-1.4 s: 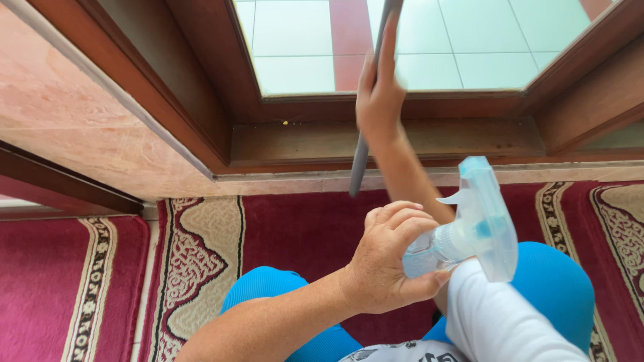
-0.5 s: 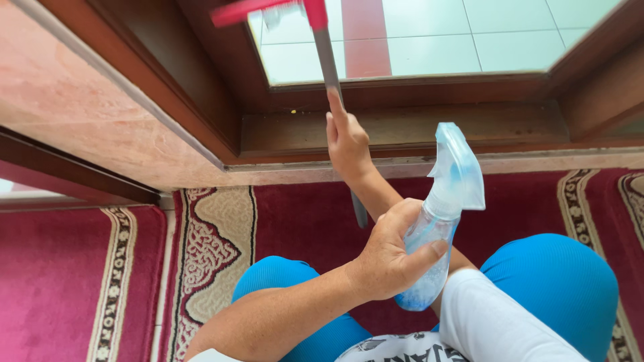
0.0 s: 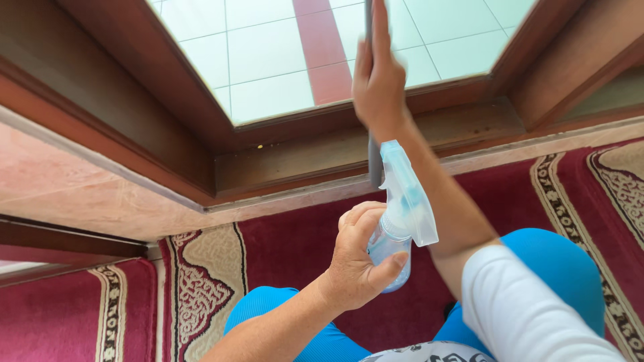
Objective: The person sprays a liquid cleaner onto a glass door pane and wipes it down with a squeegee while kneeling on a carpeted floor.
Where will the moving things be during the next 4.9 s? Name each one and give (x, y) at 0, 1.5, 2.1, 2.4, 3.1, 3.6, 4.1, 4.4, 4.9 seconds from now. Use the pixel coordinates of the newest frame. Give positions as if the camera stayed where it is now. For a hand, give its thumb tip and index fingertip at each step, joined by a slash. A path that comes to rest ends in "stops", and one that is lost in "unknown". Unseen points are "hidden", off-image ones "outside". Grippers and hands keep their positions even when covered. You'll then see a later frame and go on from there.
clear spray bottle with blue liquid: (396, 221) (368, 211) (358, 206) (322, 193) (301, 188) (306, 188) (311, 188) (312, 184) (316, 185)
red squeegee with gray handle: (369, 20) hidden (446, 91) (409, 35) (371, 33) (363, 129) (352, 72) (363, 23) (373, 29)
left hand: (407, 256)/(400, 215) (387, 236)/(376, 197) (380, 232)/(363, 188) (354, 224)/(336, 182) (329, 216)/(309, 169) (334, 216)/(312, 170) (339, 217)/(320, 174) (341, 216)/(321, 176) (346, 218)/(327, 177)

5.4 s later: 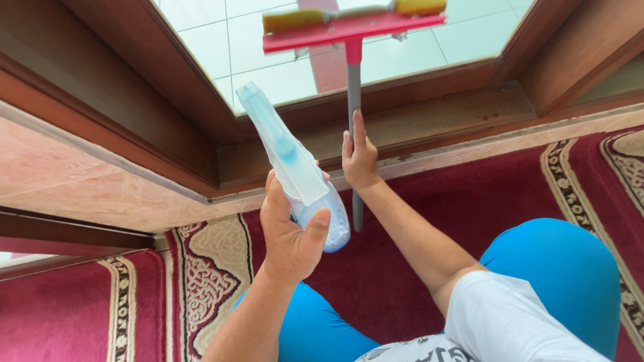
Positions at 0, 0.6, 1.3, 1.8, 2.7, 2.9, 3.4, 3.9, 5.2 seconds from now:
clear spray bottle with blue liquid: (302, 179) (325, 179) (333, 180) (332, 182) (331, 183) (327, 182) (336, 183) (328, 188) (321, 180)
red squeegee with gray handle: (354, 93) (288, 13) (394, 18) outside outside (253, 42) outside (418, 65) (305, 1)
left hand: (331, 211)/(311, 165) (347, 207)/(326, 166) (348, 191)/(341, 163) (347, 191)/(321, 148) (350, 193)/(311, 140) (348, 194)/(314, 146) (356, 197)/(320, 140) (350, 205)/(315, 147) (342, 198)/(319, 151)
right hand: (345, 126)/(361, 101) (313, 41)/(304, 21) (409, 73)/(413, 38) outside (354, 20)/outside (306, 95)/(291, 64) (371, 28)/(378, 9) outside (335, 46)/(333, 49)

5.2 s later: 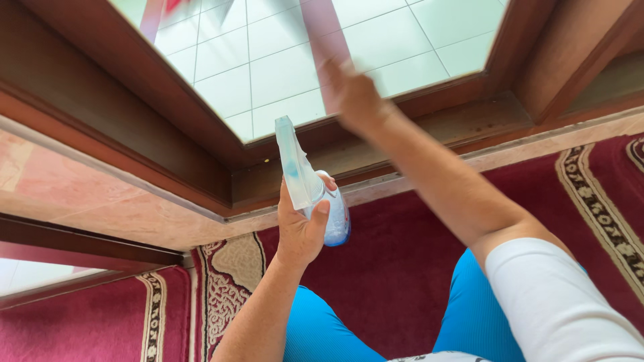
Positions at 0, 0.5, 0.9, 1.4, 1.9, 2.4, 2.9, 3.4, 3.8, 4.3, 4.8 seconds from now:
clear spray bottle with blue liquid: (310, 187) (317, 187) (321, 190) (336, 187) (328, 184) (329, 185) (324, 177) (319, 163) (324, 173) (310, 174) (310, 175)
red squeegee with gray handle: (302, 35) (311, 47) (403, 108) (346, 34) (353, 59) (351, 38) (366, 40) (365, 54) (350, 23) (333, 70) (345, 39)
left hand: (327, 202)/(310, 163) (332, 201)/(310, 156) (337, 207)/(311, 158) (352, 203)/(319, 154) (347, 200)/(311, 150) (346, 199)/(314, 152) (340, 189)/(309, 141) (335, 174)/(303, 132) (340, 189)/(309, 141) (328, 190)/(294, 142) (328, 190)/(293, 143)
right hand: (330, 71)/(330, 73) (327, 73)/(325, 72) (406, 9)/(401, 10) (344, 60)/(348, 50) (346, 95)/(363, 62) (352, 65)/(367, 21) (356, 80)/(377, 42) (357, 89)/(375, 55) (349, 39)/(361, 2) (330, 109)/(338, 78) (279, 21)/(282, 14)

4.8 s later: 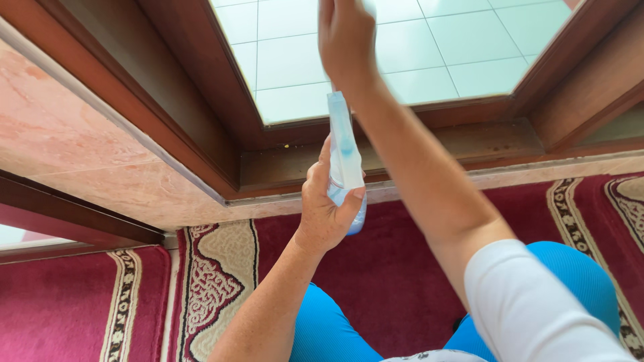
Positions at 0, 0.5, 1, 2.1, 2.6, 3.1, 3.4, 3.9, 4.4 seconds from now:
clear spray bottle with blue liquid: (346, 169) (357, 174) (361, 168) (364, 173) (363, 172) (357, 172) (354, 175) (354, 174) (388, 55)
red squeegee with gray handle: (394, 38) (412, 6) (397, 92) (421, 87) (398, 59) (370, 36) (416, 22) (378, 32) (516, 123)
left hand: (364, 187)/(332, 134) (373, 192)/(342, 139) (378, 186)/(349, 134) (381, 192)/(350, 141) (376, 193)/(354, 141) (374, 191)/(346, 142) (370, 189)/(344, 142) (374, 182)/(334, 130) (399, 2)/outside
right hand: (329, 7)/(334, 1) (401, 42)/(426, 7) (382, 129)/(402, 105) (441, 14)/outside (404, 101)/(420, 62) (400, 87)/(399, 48) (434, 65)/(426, 40) (419, 76)/(414, 59) (544, 3)/(539, 6)

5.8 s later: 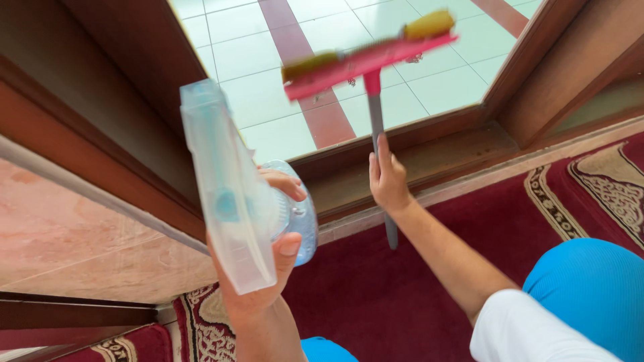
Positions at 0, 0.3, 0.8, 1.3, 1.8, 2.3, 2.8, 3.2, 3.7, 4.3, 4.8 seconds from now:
clear spray bottle with blue liquid: (257, 201) (268, 218) (266, 227) (257, 231) (262, 220) (269, 211) (285, 203) (288, 209) (229, 267) (202, 277) (161, 272)
red squeegee with gray handle: (376, 116) (406, 59) (381, 81) (329, 79) (399, 65) (394, 33) (386, 104) (434, 52) (401, 49) (360, 116) (310, 44)
left hand: (301, 241)/(265, 178) (313, 256)/(286, 193) (315, 269)/(261, 182) (314, 273)/(250, 182) (315, 258)/(239, 167) (323, 245)/(240, 160) (342, 244)/(258, 148) (354, 255)/(294, 175) (321, 301)/(123, 218) (298, 293)/(164, 207) (252, 291)/(150, 206)
right hand: (371, 150)/(385, 123) (400, 5)/outside (368, 127)/(389, 95) (330, 128)/(341, 91) (390, 2)/outside (386, 75)/(401, 48) (376, 141)/(396, 113) (413, 29)/outside (382, 97)/(407, 65) (353, 147)/(370, 119) (313, 78)/(327, 43)

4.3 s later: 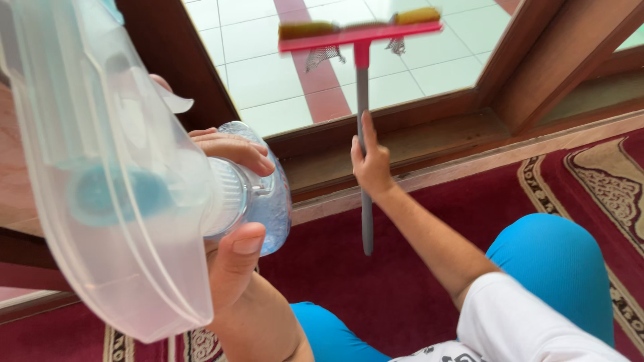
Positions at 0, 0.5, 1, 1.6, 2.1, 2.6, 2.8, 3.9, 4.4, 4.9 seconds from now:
clear spray bottle with blue liquid: (181, 191) (146, 185) (132, 195) (139, 194) (153, 182) (170, 177) (178, 167) (237, 138) (312, 214) (375, 216)
red squeegee with gray handle: (362, 96) (316, 22) (328, 116) (338, 62) (334, 121) (344, 37) (347, 116) (420, 91) (427, 81) (442, 141)
left hand: (267, 216)/(152, 129) (225, 209)/(142, 132) (210, 215)/(109, 153) (233, 222)/(151, 153) (241, 230)/(162, 159) (254, 227)/(154, 156) (256, 227)/(161, 154) (292, 190)/(236, 123) (335, 232)/(318, 194) (379, 231)/(374, 193)
right hand: (355, 127)/(371, 98) (319, 56)/(332, 20) (312, 66)/(327, 33) (329, 110)/(343, 80) (329, 154)/(341, 127) (332, 43)/(341, 46) (338, 148)/(353, 121) (387, 24)/outside (430, 111)/(439, 83) (431, 63)/(435, 61)

